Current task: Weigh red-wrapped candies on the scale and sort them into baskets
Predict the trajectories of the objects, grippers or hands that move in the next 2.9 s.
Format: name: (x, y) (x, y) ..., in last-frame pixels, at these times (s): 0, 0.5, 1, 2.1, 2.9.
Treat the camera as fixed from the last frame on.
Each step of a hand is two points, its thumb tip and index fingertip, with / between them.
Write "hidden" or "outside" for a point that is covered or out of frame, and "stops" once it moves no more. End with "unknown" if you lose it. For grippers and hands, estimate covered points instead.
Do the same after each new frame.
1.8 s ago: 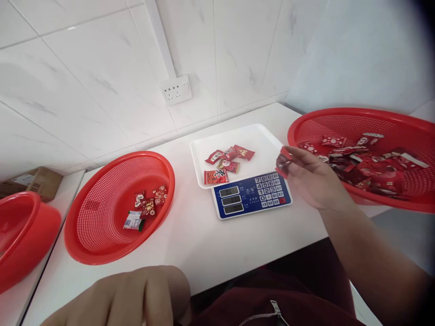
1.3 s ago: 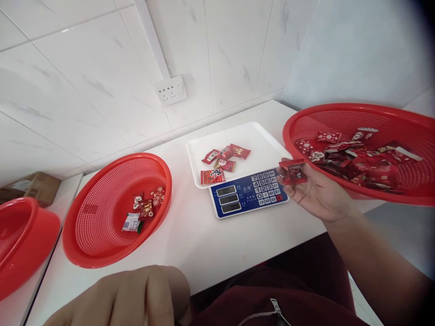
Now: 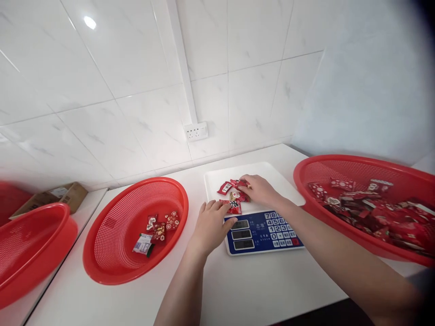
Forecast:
bunch of red-wrapped candies: (234, 194) (233, 194) (225, 197) (231, 205) (231, 198)
left hand: (235, 217)/(234, 207) (234, 207)/(227, 190) (231, 200)/(225, 193) (221, 196)/(221, 204) (211, 192)/(209, 186)
right hand: (239, 185)/(237, 183) (243, 177)/(244, 172) (229, 203)/(220, 189) (234, 217)/(231, 214) (232, 208)/(228, 183)

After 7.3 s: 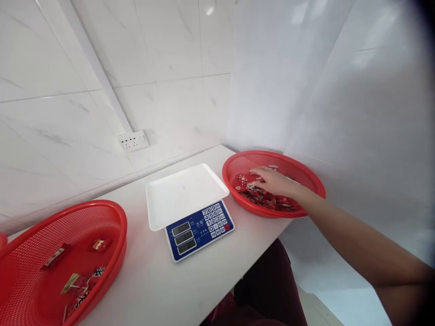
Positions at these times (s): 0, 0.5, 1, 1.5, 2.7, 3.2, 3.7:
right hand: (252, 182)/(247, 172) (266, 198)/(265, 197) (241, 196)/(236, 190) (244, 173)/(244, 171) (190, 183)/(180, 175) (207, 209)/(201, 200) (207, 197)/(204, 194)

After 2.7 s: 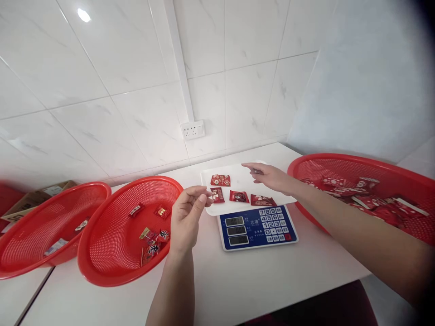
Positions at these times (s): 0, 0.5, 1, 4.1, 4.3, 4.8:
left hand: (204, 195)/(205, 190) (197, 198)/(197, 191) (192, 200)/(194, 194) (180, 200)/(179, 196) (175, 202)/(174, 197) (175, 201)/(174, 198)
right hand: (251, 176)/(239, 165) (268, 207)/(259, 196) (272, 194)/(266, 190) (252, 174)/(251, 175) (259, 176)/(256, 171) (328, 203)/(335, 185)

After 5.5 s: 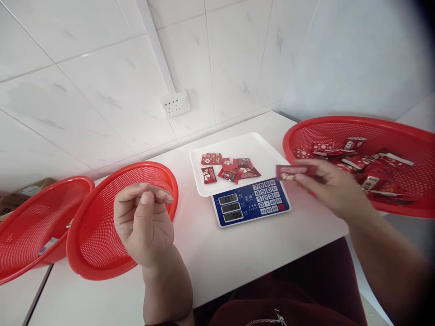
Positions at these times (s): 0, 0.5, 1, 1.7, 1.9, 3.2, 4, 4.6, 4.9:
dark red wrapped candy: (294, 171) (235, 167) (235, 167) (235, 167) (235, 167) (312, 160) hidden hidden hidden
left hand: (151, 193)/(145, 189) (146, 196)/(143, 192) (159, 193)/(155, 190) (158, 193)/(155, 189) (151, 196)/(148, 192) (152, 197)/(149, 193) (159, 193)/(159, 188) (234, 170)/(216, 149) (234, 170)/(218, 154)
right hand: (294, 174)/(291, 162) (271, 178)/(264, 166) (306, 185)/(309, 170) (289, 180)/(286, 167) (249, 177)/(245, 169) (307, 161)/(312, 147) (297, 169)/(299, 162) (298, 171)/(296, 167) (299, 171)/(293, 170)

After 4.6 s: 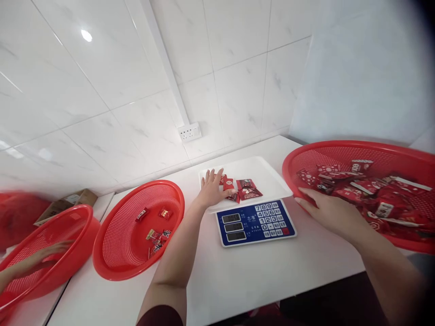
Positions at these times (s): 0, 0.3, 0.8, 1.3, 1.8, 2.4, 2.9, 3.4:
red plastic basket: (139, 229) (139, 229) (139, 229) (139, 227) (137, 219) (135, 210) (132, 208) (131, 209)
left hand: (236, 190)/(221, 170) (236, 190)/(224, 175) (217, 208)/(207, 188) (175, 236)/(169, 223) (176, 222)/(169, 213) (164, 214)/(160, 208) (160, 212)/(159, 215) (161, 213)/(160, 218)
right hand: (298, 195)/(299, 191) (299, 195)/(296, 193) (300, 197)/(296, 197) (299, 198)/(297, 201) (300, 197)/(299, 195) stops

